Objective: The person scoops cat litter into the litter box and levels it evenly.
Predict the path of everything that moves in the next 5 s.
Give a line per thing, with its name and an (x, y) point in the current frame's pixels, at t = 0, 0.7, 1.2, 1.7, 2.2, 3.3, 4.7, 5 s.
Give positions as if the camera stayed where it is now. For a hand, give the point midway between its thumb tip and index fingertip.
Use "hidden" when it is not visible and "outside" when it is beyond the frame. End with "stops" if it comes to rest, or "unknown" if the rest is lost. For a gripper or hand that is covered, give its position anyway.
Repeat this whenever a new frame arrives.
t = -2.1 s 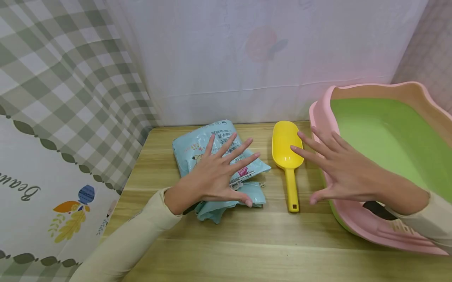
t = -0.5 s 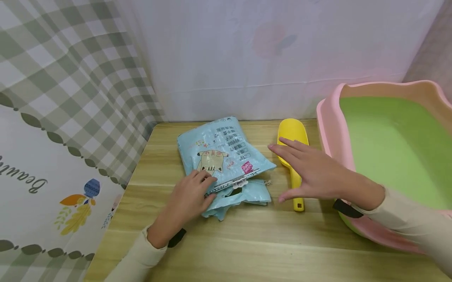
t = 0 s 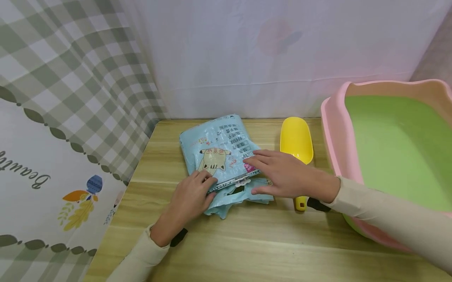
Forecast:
black and white bag clip: (235, 182) (231, 182) (231, 181) (231, 181) (231, 180) (240, 179) (266, 182) (274, 182)
right hand: (245, 178) (235, 183) (236, 181) (237, 182) (237, 181) (244, 180) (274, 182) (282, 181)

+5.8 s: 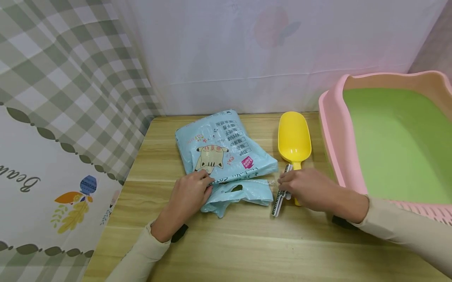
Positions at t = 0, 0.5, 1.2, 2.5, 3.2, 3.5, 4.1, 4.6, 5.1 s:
black and white bag clip: (282, 192) (273, 202) (274, 203) stops
right hand: (283, 191) (277, 201) (280, 205) (279, 200) (267, 171) (258, 174) (256, 170) (258, 167) (261, 162)

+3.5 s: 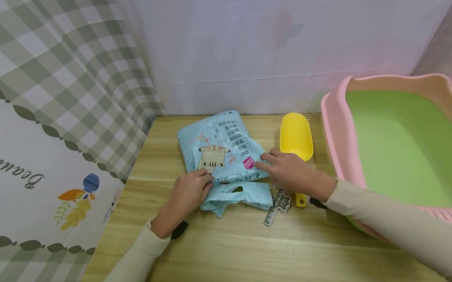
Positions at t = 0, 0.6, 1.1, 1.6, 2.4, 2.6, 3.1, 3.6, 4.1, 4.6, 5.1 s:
left hand: (209, 185) (209, 184) (209, 184) (210, 185) (222, 188) (224, 186) (225, 182) (222, 178) (223, 179) (220, 180) (224, 176)
right hand: (259, 174) (257, 170) (259, 167) (262, 163) (265, 158) (264, 158) (265, 158) (266, 158) (260, 161) (261, 173) (264, 179)

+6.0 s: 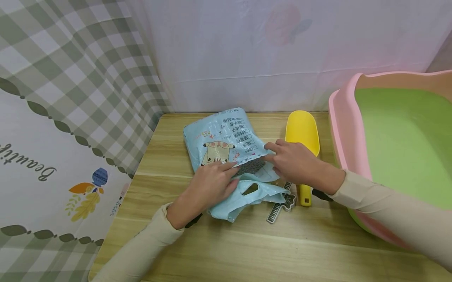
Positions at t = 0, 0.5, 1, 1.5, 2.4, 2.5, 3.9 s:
left hand: (236, 176) (237, 171) (233, 164) (230, 168) (235, 170) stops
right hand: (268, 164) (267, 158) (267, 158) (268, 166) (281, 174) (286, 175) (305, 174)

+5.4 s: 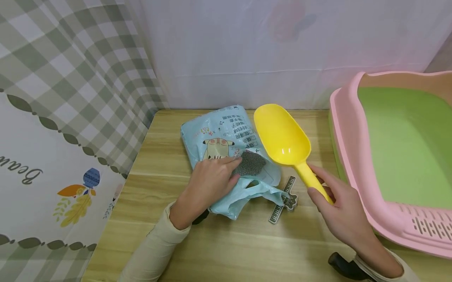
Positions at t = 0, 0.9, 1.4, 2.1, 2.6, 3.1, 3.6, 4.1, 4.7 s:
yellow plastic scoop: (288, 146) (289, 193) (289, 188) (283, 184) (285, 191) (280, 187) (274, 184) (268, 181) (264, 177)
right hand: (306, 178) (329, 226) (323, 214) (311, 201) (319, 211) (314, 201) (299, 200) (282, 196) (277, 189)

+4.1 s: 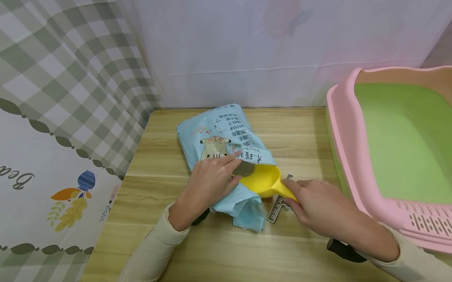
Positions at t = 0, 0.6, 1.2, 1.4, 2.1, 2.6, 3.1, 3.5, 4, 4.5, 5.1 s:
yellow plastic scoop: (266, 180) (261, 176) (260, 176) (263, 176) (273, 186) (278, 191) (280, 193) (282, 194) (284, 196) (288, 199) (293, 204)
right hand: (280, 195) (274, 187) (276, 188) (279, 192) (294, 206) (306, 215) (310, 221) (312, 223) (317, 224) (323, 230) (329, 236)

